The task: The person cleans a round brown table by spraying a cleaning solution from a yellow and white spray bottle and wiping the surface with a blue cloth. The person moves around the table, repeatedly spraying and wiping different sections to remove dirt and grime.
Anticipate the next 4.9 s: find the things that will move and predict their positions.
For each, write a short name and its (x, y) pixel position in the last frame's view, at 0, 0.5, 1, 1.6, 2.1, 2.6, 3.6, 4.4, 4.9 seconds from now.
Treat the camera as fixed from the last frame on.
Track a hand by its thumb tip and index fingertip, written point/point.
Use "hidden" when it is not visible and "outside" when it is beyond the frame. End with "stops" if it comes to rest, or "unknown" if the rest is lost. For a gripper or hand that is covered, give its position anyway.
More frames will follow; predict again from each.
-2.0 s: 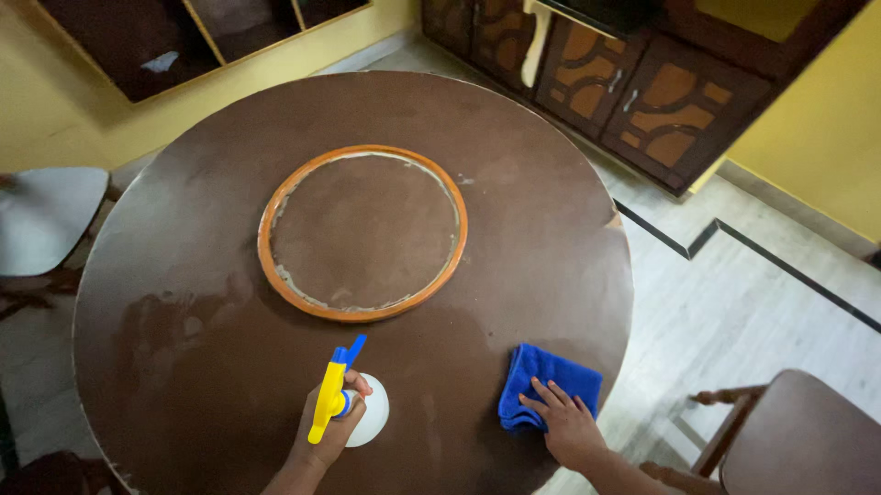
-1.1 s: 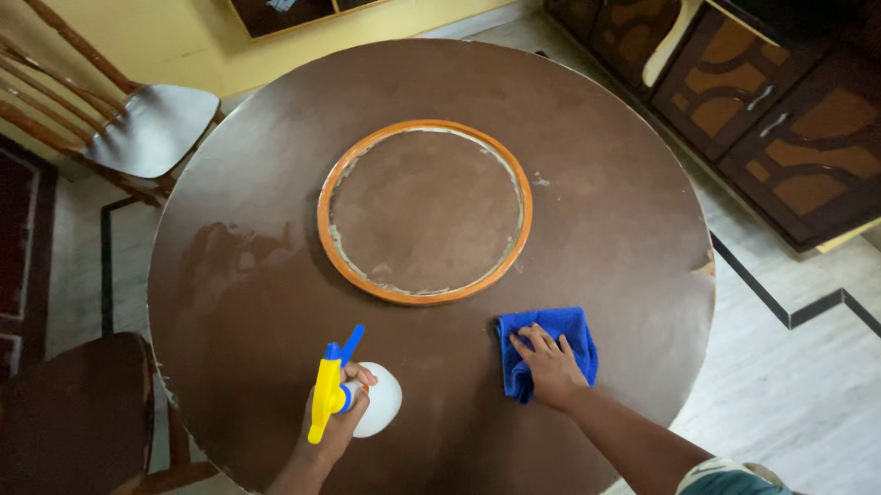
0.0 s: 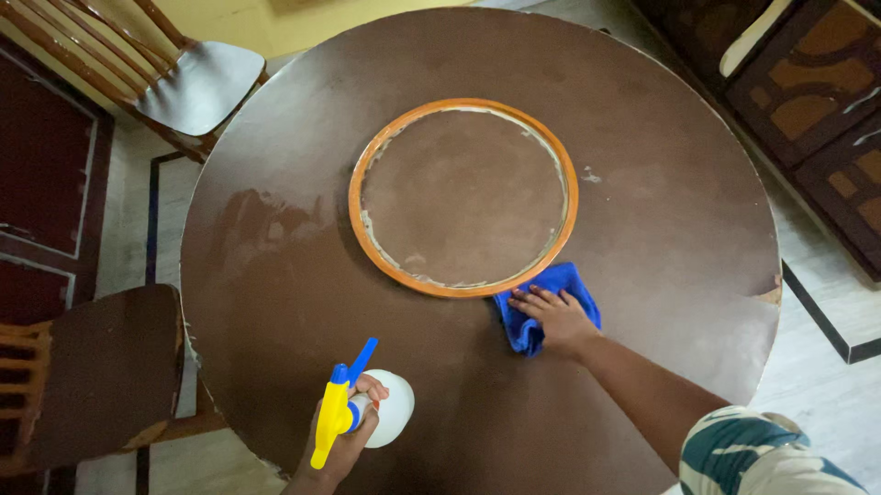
white spray bottle with yellow and blue trigger: (366, 408) (364, 407) (364, 407) (354, 418) (348, 417) (343, 422) (341, 417) (331, 420) (341, 426)
blue cloth: (546, 307) (592, 289) (667, 296) (608, 362) (665, 382) (665, 441) (690, 470) outside (563, 494)
left hand: (372, 411)/(374, 395) (368, 412)/(372, 399) (366, 411)/(371, 397) (358, 417)/(362, 405) (352, 417)/(356, 407) (346, 419)/(352, 412) (344, 414)/(348, 407) (339, 415)/(341, 406) (349, 419)/(351, 409)
right hand: (544, 339)/(511, 299) (590, 315)/(557, 274) (642, 318)/(643, 269) (606, 407)/(574, 354) (638, 414)/(625, 368) outside/(631, 432) outside/(658, 461) outside outside/(533, 491)

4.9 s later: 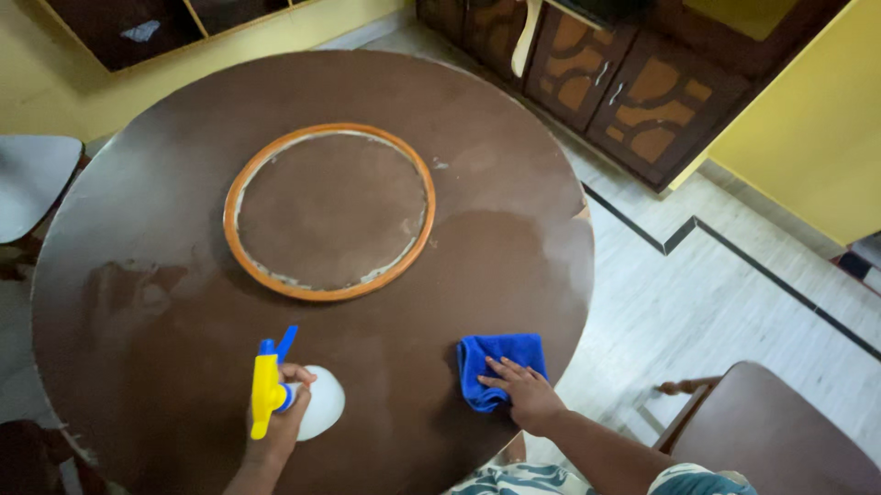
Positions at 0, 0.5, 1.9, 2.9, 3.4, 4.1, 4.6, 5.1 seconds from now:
white spray bottle with yellow and blue trigger: (299, 397) (354, 403) (523, 335) (518, 316) (484, 332) (470, 328) (447, 323) (449, 330)
blue cloth: (501, 368) (576, 319) (599, 306) (597, 307) (596, 307) (592, 303) (585, 303) (580, 304)
left hand: (304, 390)/(303, 378) (358, 394)/(346, 385) (536, 316)/(527, 267) (538, 284)/(526, 266) (494, 289)/(464, 268) (479, 297)/(463, 273) (457, 323)/(451, 311) (462, 334)/(456, 329)
right hand: (519, 407)/(480, 380) (577, 348)/(554, 327) (606, 341)/(581, 323) (605, 341)/(581, 323) (606, 341)/(581, 322) (601, 337)/(574, 319) (591, 337)/(565, 316) (587, 337)/(558, 316)

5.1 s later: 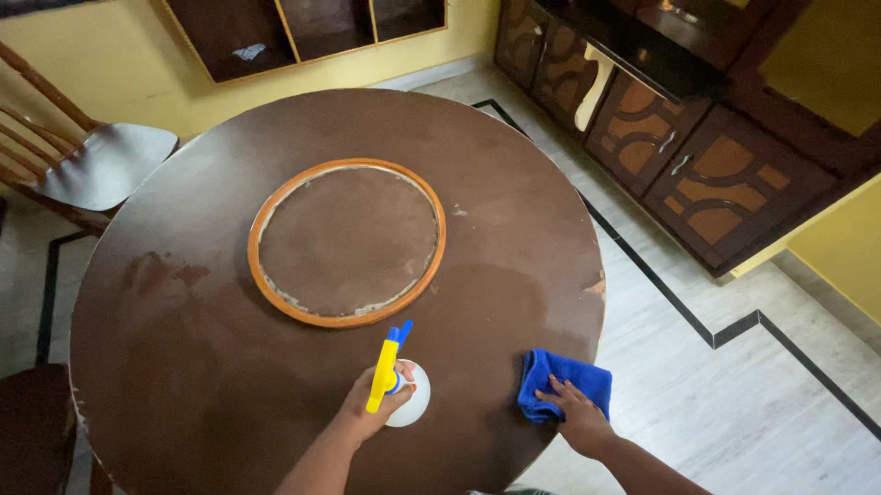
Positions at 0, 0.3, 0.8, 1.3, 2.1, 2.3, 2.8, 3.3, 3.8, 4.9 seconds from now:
white spray bottle with yellow and blue trigger: (398, 384) (391, 386) (387, 388) (403, 381) (411, 367) (410, 361) (411, 368) (410, 362) (418, 352) (418, 349)
blue cloth: (564, 386) (561, 384) (567, 369) (570, 356) (568, 256) (564, 279) (587, 255) (537, 264) (521, 272) (466, 282)
left hand: (409, 391)/(405, 384) (404, 392)/(398, 382) (400, 397)/(396, 385) (418, 390)/(412, 377) (426, 368)/(419, 355) (426, 363)/(420, 354) (426, 370)/(421, 362) (425, 362)/(418, 355) (432, 351)/(425, 342) (435, 348)/(424, 340)
right hand: (565, 425)/(538, 393) (548, 420)/(533, 387) (557, 408)/(539, 376) (578, 388)/(547, 363) (568, 284)/(543, 264) (577, 315)/(542, 294) (595, 288)/(568, 267) (543, 294)/(512, 275) (541, 296)/(504, 285) (480, 307)/(461, 303)

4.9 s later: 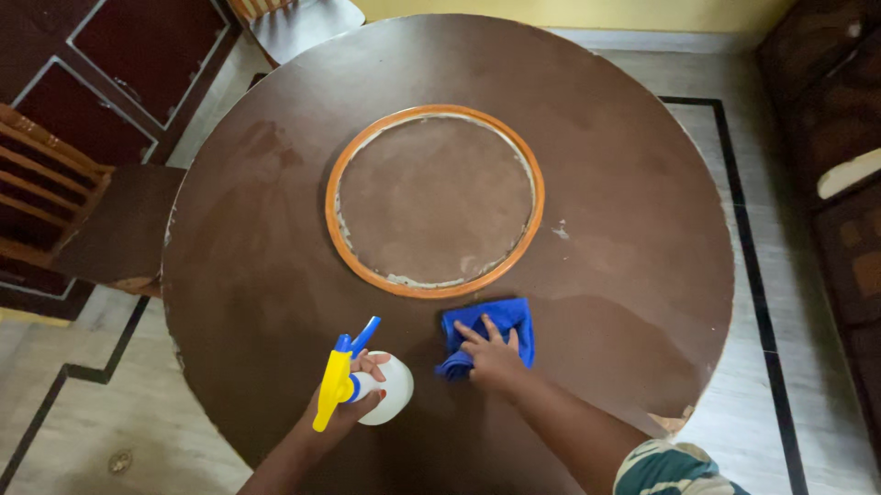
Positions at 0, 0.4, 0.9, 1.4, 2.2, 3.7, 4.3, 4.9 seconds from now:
white spray bottle with yellow and blue trigger: (365, 385) (359, 380) (355, 381) (349, 387) (346, 382) (294, 414) (283, 414) (318, 402)
blue cloth: (486, 337) (495, 315) (549, 293) (622, 304) (654, 406) (449, 378) (537, 409) (611, 402)
left hand: (381, 396)/(378, 380) (376, 389)/(367, 342) (373, 390)/(365, 346) (368, 397)/(363, 382) (359, 396)/(358, 381) (310, 426)/(307, 411) (295, 427)/(297, 404) (328, 413)/(327, 398)
right hand: (479, 372)/(467, 353) (490, 347)/(474, 330) (536, 320)/(524, 304) (595, 321)/(595, 301) (635, 443)/(632, 400) (432, 425)/(419, 390) (532, 457)/(506, 418) (578, 425)/(574, 388)

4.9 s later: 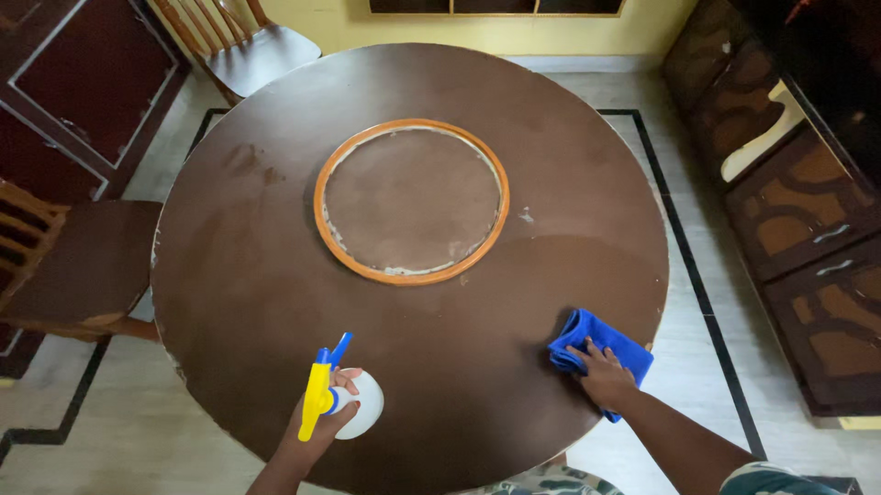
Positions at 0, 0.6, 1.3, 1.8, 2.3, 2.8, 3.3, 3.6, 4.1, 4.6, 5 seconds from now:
white spray bottle with yellow and blue trigger: (343, 400) (465, 385) (508, 382) (505, 369) (511, 364) (558, 362) (620, 298) (606, 287) (589, 301) stops
blue cloth: (600, 352) (648, 317) (653, 292) (648, 279) (647, 283) (665, 293) (670, 282) (669, 276) stops
left hand: (354, 409)/(351, 395) (476, 392)/(471, 380) (524, 387)/(513, 363) (518, 373)/(509, 360) (523, 365)/(517, 341) (559, 348)/(538, 317) (645, 290)/(627, 235) (635, 262)/(610, 228) (631, 270)/(604, 248) (645, 290)/(625, 262) (640, 276)/(616, 252)
right hand: (577, 378)/(566, 348) (632, 345)/(618, 321) (638, 317)/(626, 296) (629, 304)/(617, 282) (633, 308)/(623, 288) (670, 319)/(650, 297) (677, 310)/(654, 286) (679, 303)/(653, 281) stops

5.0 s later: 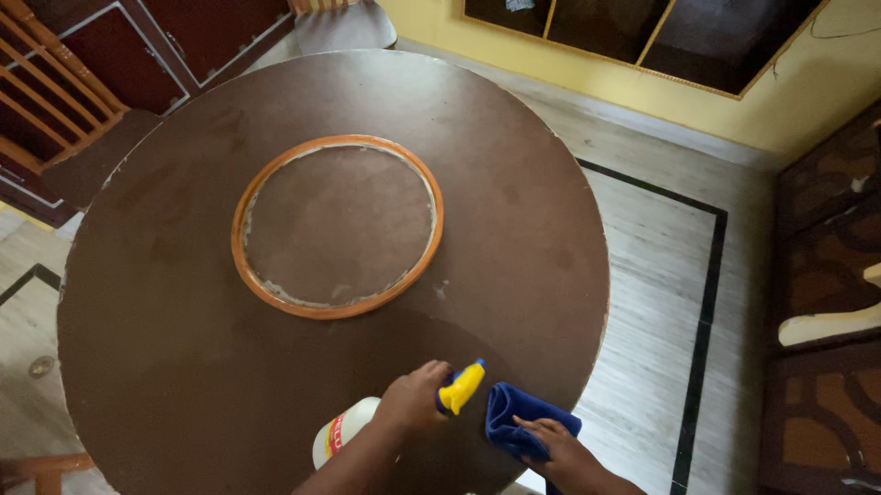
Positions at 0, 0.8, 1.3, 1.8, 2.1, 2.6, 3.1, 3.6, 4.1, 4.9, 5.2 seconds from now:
white spray bottle with yellow and blue trigger: (379, 422) (351, 403) (341, 371) (340, 386) (336, 395) (327, 375) (336, 396) (336, 385) (330, 393) stops
blue cloth: (531, 422) (532, 415) (556, 351) (531, 392) (574, 328) (498, 406) (576, 353) (463, 396) (477, 378) (516, 250) (491, 246)
left hand: (450, 413)/(449, 372) (369, 352)/(349, 318) (349, 357)/(342, 326) (347, 373)/(346, 361) (343, 383)/(343, 378) (336, 358)/(335, 359) (345, 381)/(345, 382) (343, 373)/(345, 376) (337, 381)/(341, 382) (341, 385)/(335, 379) (340, 387)/(332, 382)
right hand: (520, 459)/(513, 418) (527, 440)/(522, 418) (560, 389)/(532, 347) (552, 435)/(520, 402) (591, 365)/(564, 338) (517, 453)/(486, 417) (566, 388)/(558, 358) (478, 445)/(447, 412) (497, 422)/(465, 396) (509, 277)/(503, 258) (493, 284)/(474, 260)

